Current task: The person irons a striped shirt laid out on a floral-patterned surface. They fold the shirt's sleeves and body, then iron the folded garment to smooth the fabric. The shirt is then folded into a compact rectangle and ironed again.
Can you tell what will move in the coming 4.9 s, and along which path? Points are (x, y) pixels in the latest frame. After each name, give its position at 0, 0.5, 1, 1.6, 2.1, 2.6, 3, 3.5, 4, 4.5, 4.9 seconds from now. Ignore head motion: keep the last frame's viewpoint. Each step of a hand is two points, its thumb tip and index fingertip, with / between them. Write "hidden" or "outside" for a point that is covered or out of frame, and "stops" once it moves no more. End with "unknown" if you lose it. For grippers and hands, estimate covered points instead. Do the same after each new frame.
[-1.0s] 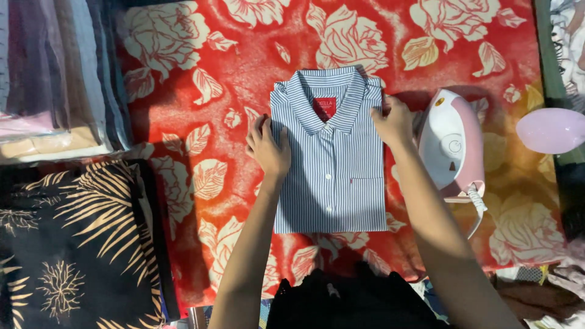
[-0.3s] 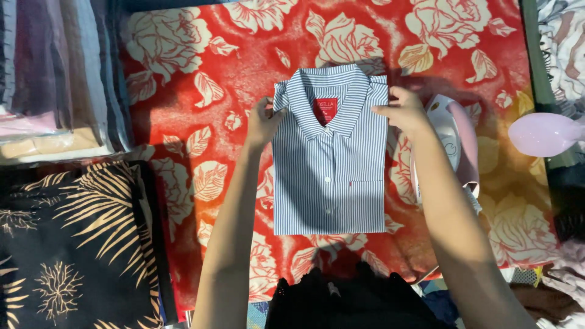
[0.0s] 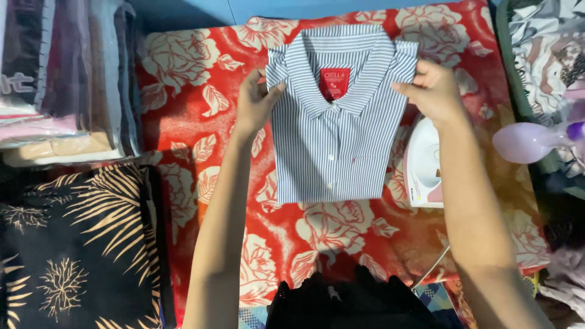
blue and white striped shirt: (336, 117) (335, 116) (322, 119) (325, 135) (325, 143) stops
pink and white iron: (428, 163) (428, 163) (428, 163) (428, 163) (436, 150) (396, 125) (354, 105) (358, 154) (354, 143) (360, 117) (379, 168)
left hand: (282, 88)/(277, 77) (268, 158)/(282, 137) (274, 145)/(268, 144) (282, 162)/(276, 159) (278, 181)/(278, 187) (296, 167)/(279, 148) (316, 177)/(306, 151) stops
right hand: (398, 90)/(398, 68) (396, 156)/(390, 146) (364, 154)/(372, 150) (365, 162)/(371, 162) (436, 149)/(462, 133) (404, 112)/(410, 107) (352, 89)/(365, 86) (366, 146)/(372, 143) (358, 134)/(370, 127) (367, 104)/(374, 101) (390, 161)/(397, 153)

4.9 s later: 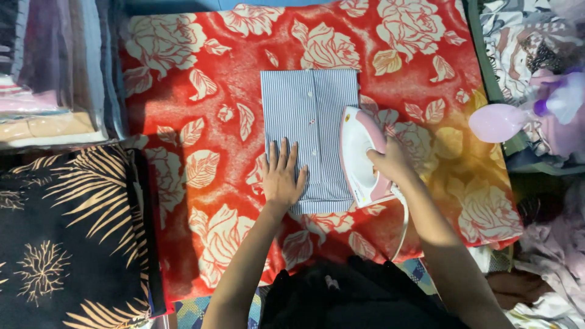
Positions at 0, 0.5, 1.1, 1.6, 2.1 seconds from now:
pink and white iron: (367, 157) (320, 89) (281, 95) (282, 125) (273, 176)
left hand: (305, 168)/(295, 144) (299, 194)/(274, 171) (296, 195)/(273, 175) (276, 197)/(268, 182) (231, 218)/(227, 199)
right hand: (376, 152)/(382, 146) (323, 69)/(327, 75) (271, 73)/(283, 79) (273, 104)/(286, 106) (280, 181)/(284, 170)

